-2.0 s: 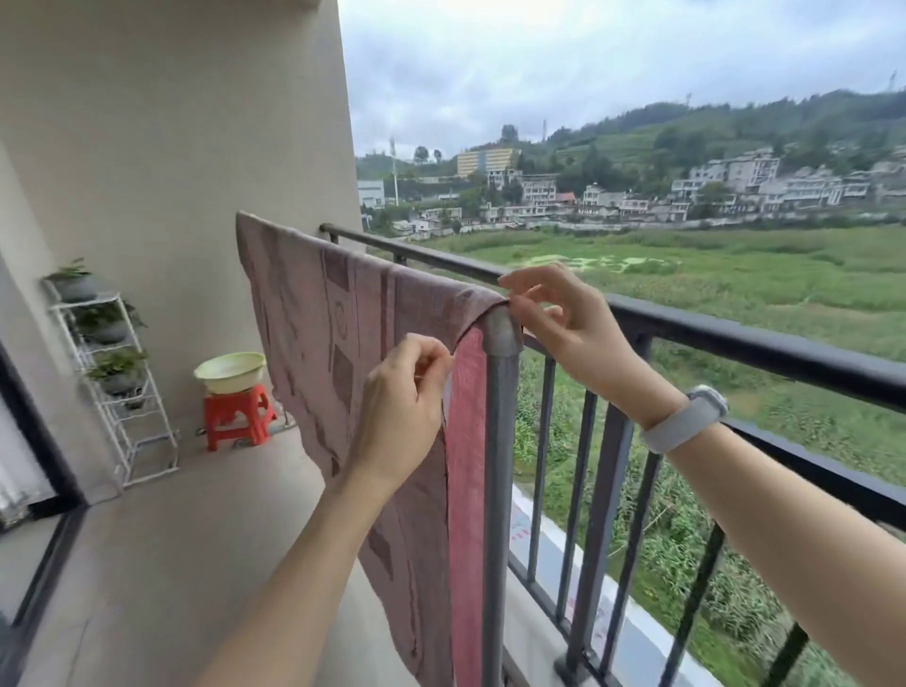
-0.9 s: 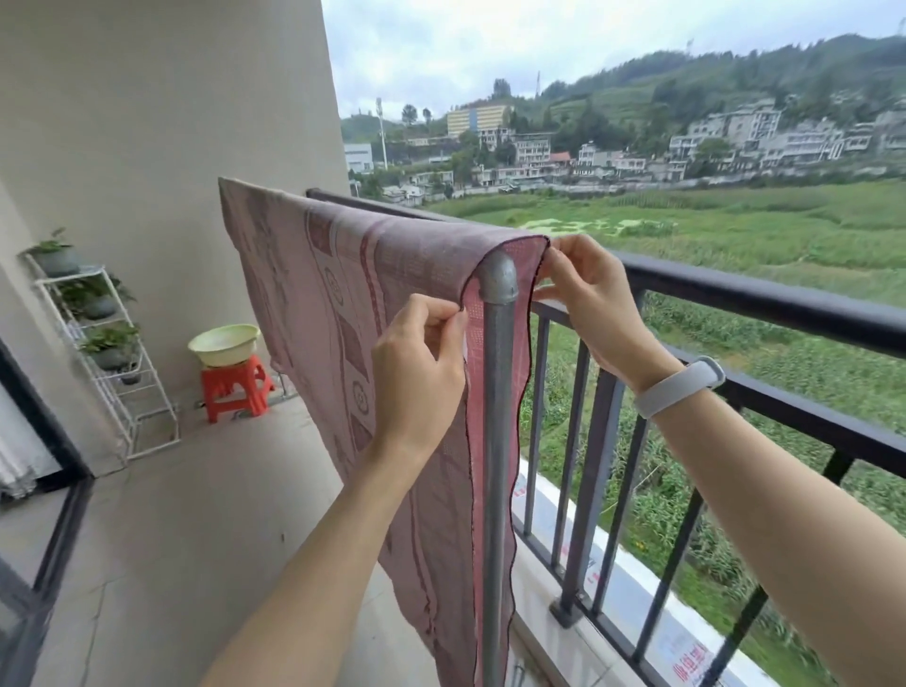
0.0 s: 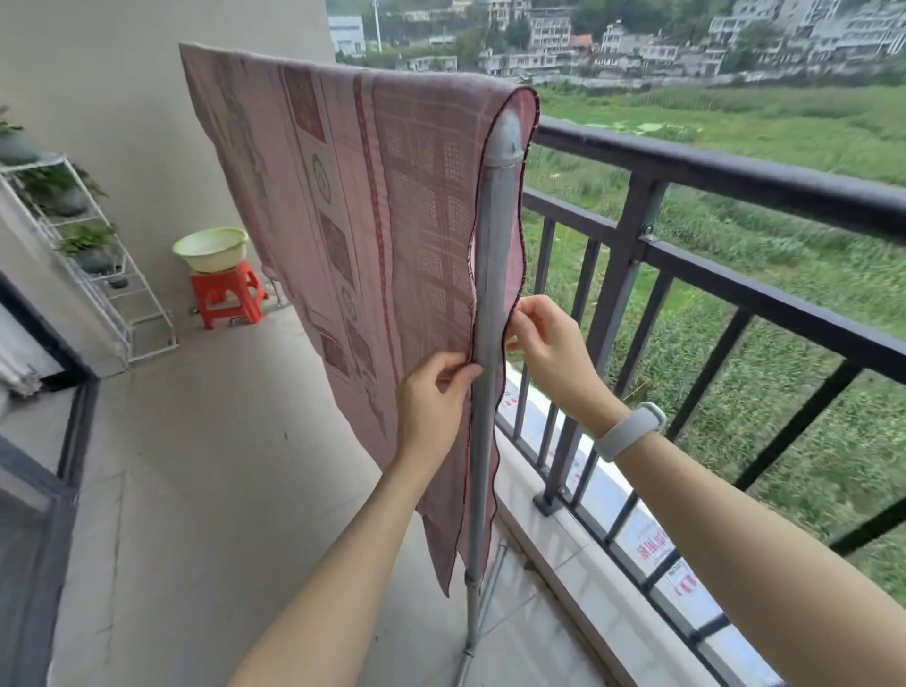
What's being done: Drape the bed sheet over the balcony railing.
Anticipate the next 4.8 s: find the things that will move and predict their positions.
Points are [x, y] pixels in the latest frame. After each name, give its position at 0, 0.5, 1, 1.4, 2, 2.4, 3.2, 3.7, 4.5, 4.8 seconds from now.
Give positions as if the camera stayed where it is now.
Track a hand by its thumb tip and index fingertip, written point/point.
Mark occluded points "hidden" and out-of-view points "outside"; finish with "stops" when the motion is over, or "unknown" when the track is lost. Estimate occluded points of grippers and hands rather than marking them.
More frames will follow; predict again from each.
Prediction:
pink patterned bed sheet: [361, 248] [359, 247] [358, 239] [324, 241] [429, 265] [429, 265] [429, 265] [429, 265] [198, 86] [191, 85]
left hand: [472, 368]/[471, 364] [495, 402]/[490, 390] [489, 432]/[485, 436] [427, 373]/[433, 365] [318, 127]/[329, 59] [234, 119]/[237, 77] [149, 89]/[153, 71] [158, 75]/[160, 61] [183, 46]/[188, 41] [185, 40]/[191, 45]
right hand: [515, 311]/[505, 323] [509, 341]/[503, 335] [482, 366]/[490, 354] [499, 310]/[488, 292] [313, 129]/[331, 55] [262, 110]/[268, 59] [203, 76]/[207, 50] [182, 64]/[183, 40] [192, 51]/[194, 51] [183, 45]/[195, 51]

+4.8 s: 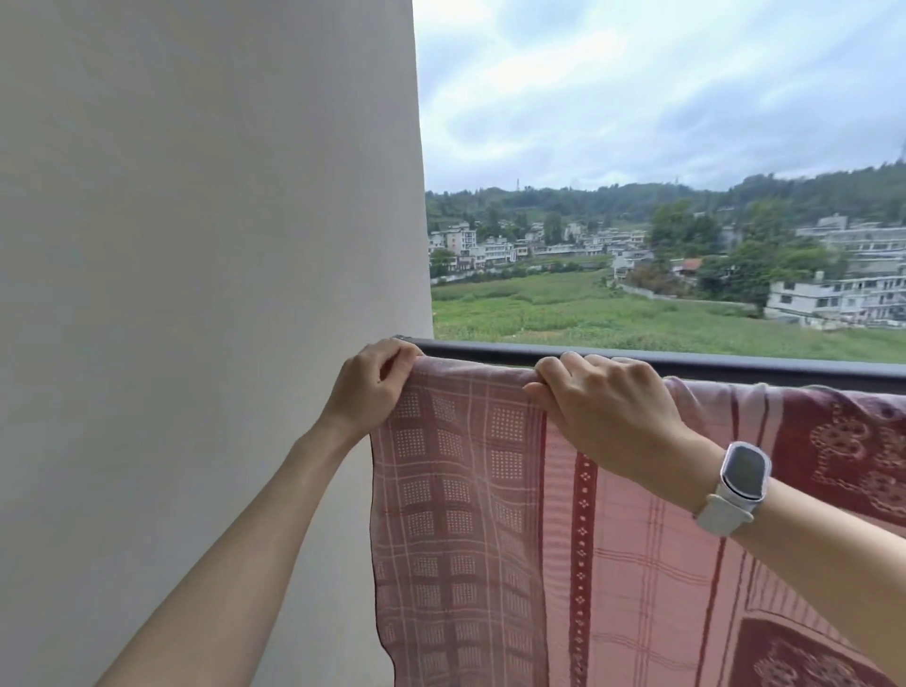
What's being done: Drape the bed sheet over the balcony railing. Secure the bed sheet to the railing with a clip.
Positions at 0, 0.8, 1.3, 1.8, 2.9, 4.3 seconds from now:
pink patterned bed sheet: [651, 552] [623, 575] outside stops
left hand: [410, 346]/[423, 358] [373, 405]/[385, 401] [476, 386]/[466, 329] [609, 620]/[635, 560] unknown
right hand: [533, 377]/[558, 388] [490, 443]/[478, 387] [544, 425]/[530, 364] [746, 641]/[719, 567] unknown

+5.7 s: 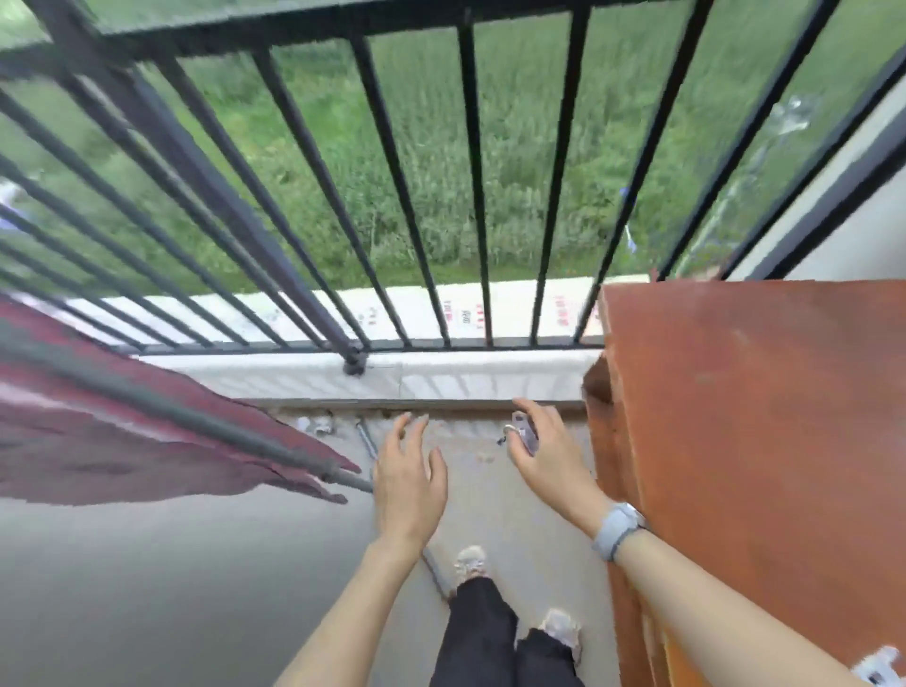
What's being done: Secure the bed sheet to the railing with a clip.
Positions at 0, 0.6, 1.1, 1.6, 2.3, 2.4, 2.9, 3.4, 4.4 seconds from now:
pink patterned bed sheet: [127, 425] outside outside outside outside outside outside outside [366, 507]
white plastic clip: [524, 432] [56, 278] outside outside [18, 240] [37, 235] outside outside hidden
left hand: [433, 450]/[425, 422] outside outside outside outside outside outside outside [724, 616]/[729, 564]
right hand: [509, 432]/[511, 403] outside outside outside outside outside outside outside outside

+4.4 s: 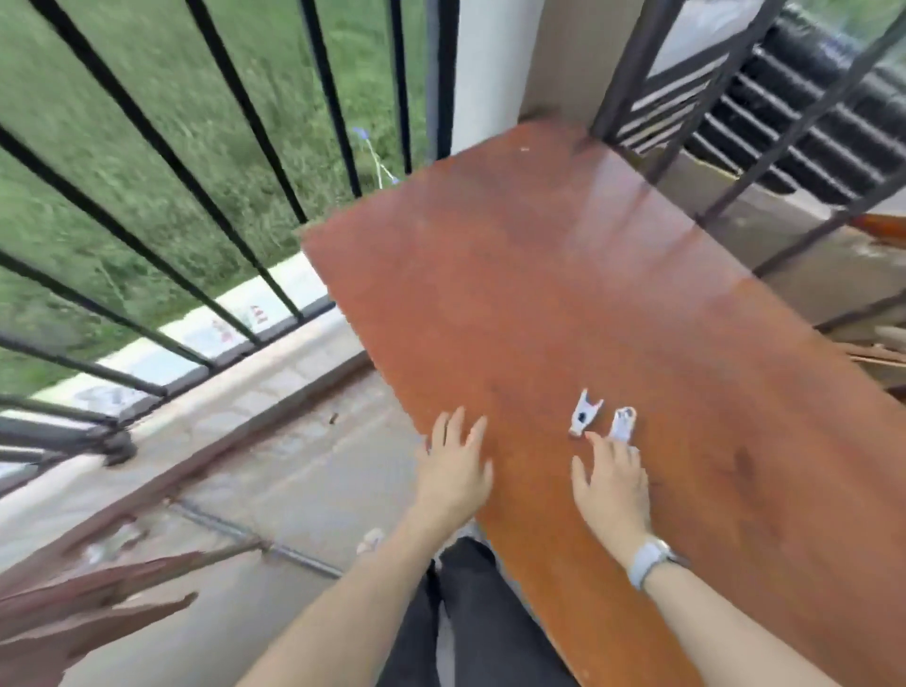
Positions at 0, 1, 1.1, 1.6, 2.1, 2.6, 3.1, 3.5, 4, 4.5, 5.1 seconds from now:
pink patterned bed sheet: [71, 623] [71, 623] [71, 623] outside outside outside outside outside outside stops
white plastic clip: hidden [229, 578] [132, 637] [7, 597] [14, 539] outside outside outside outside stops
left hand: [484, 450]/[475, 409] [200, 593]/[218, 563] [99, 646]/[106, 632] outside outside outside outside outside outside [282, 532]/[273, 495] [516, 530]/[512, 463]
right hand: [572, 461]/[582, 438] [220, 598]/[208, 513] [113, 671]/[91, 585] [12, 618]/[8, 594] [18, 555]/[16, 534] outside outside outside outside [366, 518]/[358, 492] [615, 415]/[626, 416]

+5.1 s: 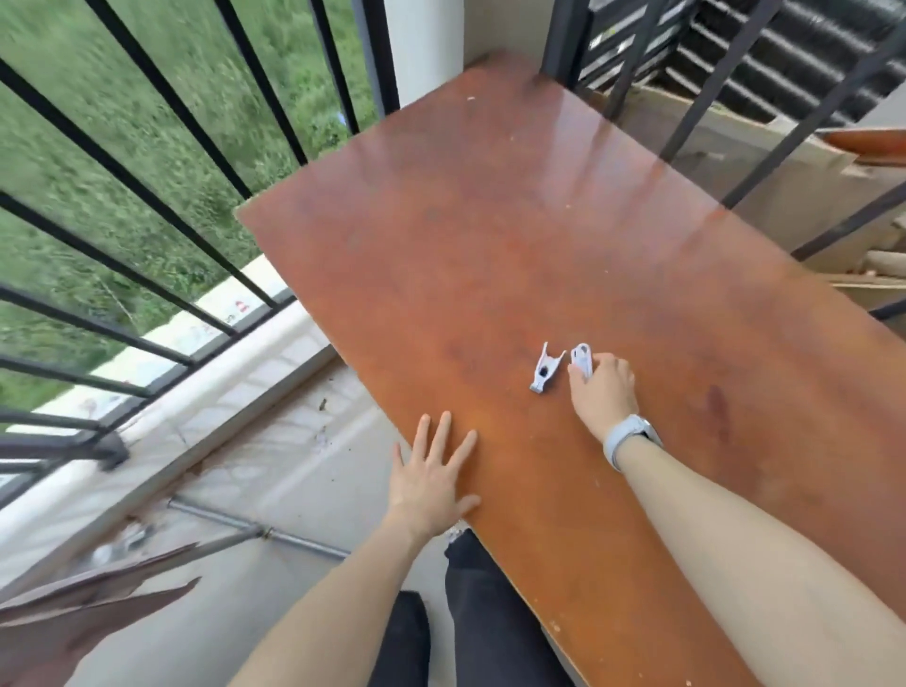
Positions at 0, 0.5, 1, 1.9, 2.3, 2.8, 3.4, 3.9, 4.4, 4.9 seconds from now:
white plastic clip: [582, 361] [419, 396] outside hidden hidden hidden hidden hidden hidden hidden
left hand: [481, 492]/[473, 425] [358, 483]/[337, 443] outside unknown
right hand: [577, 366]/[591, 367] [426, 393]/[437, 375] outside unknown

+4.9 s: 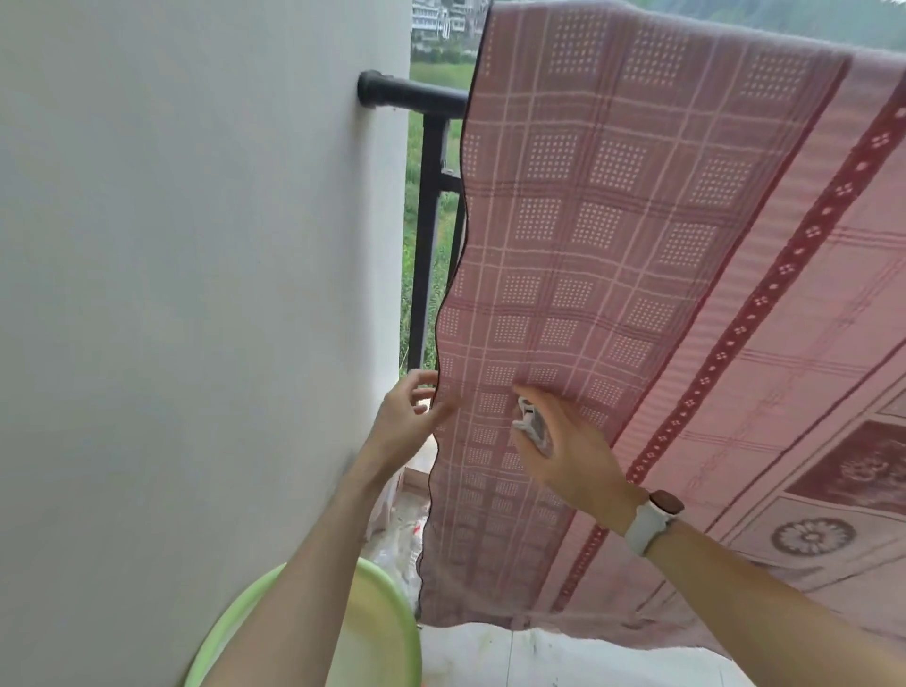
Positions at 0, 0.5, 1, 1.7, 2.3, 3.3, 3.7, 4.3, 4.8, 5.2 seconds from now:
pink patterned bed sheet: [679, 340] [690, 342] [665, 343] [651, 359] outside outside outside outside hidden hidden
white plastic clip: [532, 424] [528, 347] [467, 272] [446, 281] [490, 275] hidden hidden hidden hidden hidden
left hand: [465, 396]/[451, 386] [477, 299]/[481, 295] [462, 300]/[448, 283] [449, 308]/[451, 307] [614, 365]/[573, 322] outside outside outside outside outside
right hand: [511, 426]/[511, 384] [504, 352]/[505, 308] [459, 289]/[448, 235] [423, 269]/[452, 237] [744, 372]/[715, 338] outside unknown

